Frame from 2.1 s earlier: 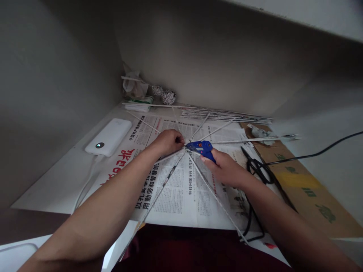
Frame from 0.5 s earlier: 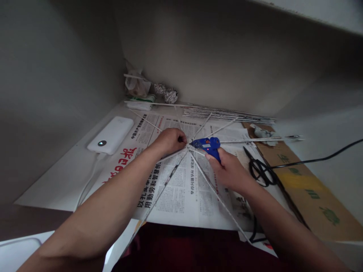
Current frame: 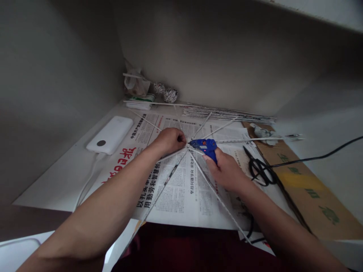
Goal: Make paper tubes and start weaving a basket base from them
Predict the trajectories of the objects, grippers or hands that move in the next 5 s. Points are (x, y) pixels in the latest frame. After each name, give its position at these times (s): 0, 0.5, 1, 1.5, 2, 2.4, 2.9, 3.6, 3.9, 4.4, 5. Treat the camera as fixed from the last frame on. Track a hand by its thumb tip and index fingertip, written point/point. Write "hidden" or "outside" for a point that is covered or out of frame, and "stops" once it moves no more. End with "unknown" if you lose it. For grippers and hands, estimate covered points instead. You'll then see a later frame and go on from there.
blue hot glue gun: (206, 147) (201, 154) (199, 158) (204, 152) (198, 160) (202, 154) (199, 159) (206, 152) (205, 154) (203, 154) (199, 156)
right hand: (206, 156)/(209, 158) (203, 163)/(205, 160) (204, 166)/(206, 163) (205, 162)/(206, 157) (206, 169)/(205, 165) (204, 163)/(206, 157) (205, 168)/(205, 163) (206, 163)/(206, 157) (205, 165)/(205, 157) (205, 163)/(205, 156) (203, 165)/(203, 159)

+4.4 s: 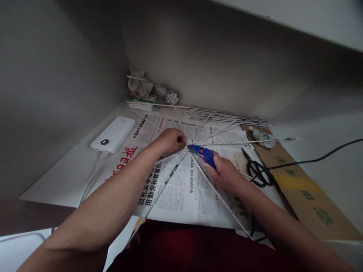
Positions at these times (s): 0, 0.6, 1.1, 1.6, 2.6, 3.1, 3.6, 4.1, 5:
blue hot glue gun: (204, 154) (200, 157) (199, 158) (196, 161) stops
right hand: (205, 163)/(205, 157) (203, 165)/(203, 160) (204, 168)/(205, 163) stops

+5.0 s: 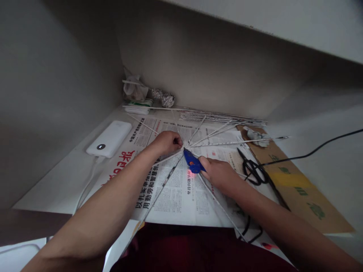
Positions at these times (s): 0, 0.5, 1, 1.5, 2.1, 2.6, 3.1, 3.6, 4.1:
blue hot glue gun: (193, 162) (201, 167) (296, 173) (318, 170) (329, 168) (308, 175) (310, 174) (306, 172) (311, 172)
left hand: (179, 147)/(181, 147) (179, 147)/(181, 146) (182, 146)/(181, 146) (186, 146)/(180, 146) stops
right hand: (201, 170)/(201, 166) (209, 174)/(205, 166) (298, 180)/(287, 170) (298, 172)/(305, 166) (303, 168)/(305, 172) (318, 181)/(318, 186) (308, 185)/(315, 182) (295, 178)/(308, 180) (298, 176)/(302, 184)

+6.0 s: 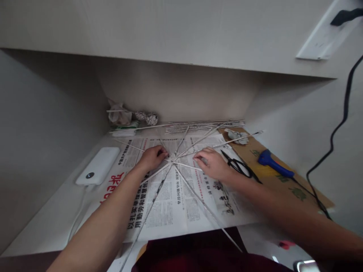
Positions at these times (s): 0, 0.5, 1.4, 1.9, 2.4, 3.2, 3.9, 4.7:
left hand: (168, 153)/(166, 156) (167, 151)/(166, 157) (169, 155)/(168, 155) (171, 151)/(169, 152) (188, 160)/(186, 159) (188, 160)/(186, 161) (186, 158)/(184, 160) (184, 157)/(186, 157)
right hand: (198, 159)/(196, 160) (209, 149)/(211, 153) (233, 146)/(232, 147) (223, 144)/(223, 147) (188, 163)/(190, 167) (188, 160)/(190, 162) (186, 160)/(186, 158) (189, 158)/(188, 159)

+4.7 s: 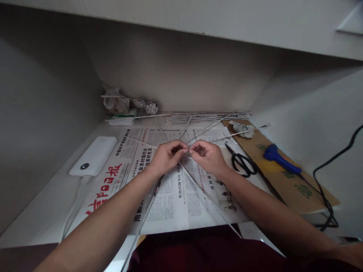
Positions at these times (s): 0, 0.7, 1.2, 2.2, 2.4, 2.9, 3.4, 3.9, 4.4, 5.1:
left hand: (187, 150)/(189, 150) (177, 144)/(179, 136) (184, 145)/(182, 143) (182, 146)/(179, 141) (172, 146)/(171, 143) (167, 151)/(169, 149) stops
right hand: (191, 151)/(191, 152) (187, 144)/(186, 144) (187, 146)/(185, 147) (184, 144)/(187, 145) (184, 145)/(186, 146) (175, 149)/(176, 149) (173, 150)/(176, 149) (174, 150)/(177, 150) (173, 149)/(176, 150) (176, 152)/(173, 154)

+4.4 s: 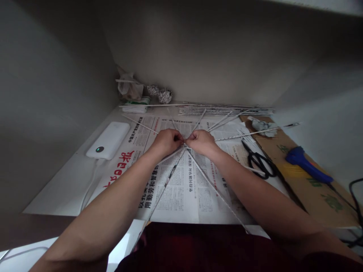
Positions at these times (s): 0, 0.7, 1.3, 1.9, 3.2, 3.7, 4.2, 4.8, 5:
right hand: (186, 141)/(188, 143) (188, 144)/(185, 146) (189, 145)/(186, 148) (192, 148)/(186, 150) (196, 149)/(187, 149) (193, 151)/(186, 152) (192, 149)/(182, 146) (192, 151)/(185, 150) (190, 151)/(186, 151)

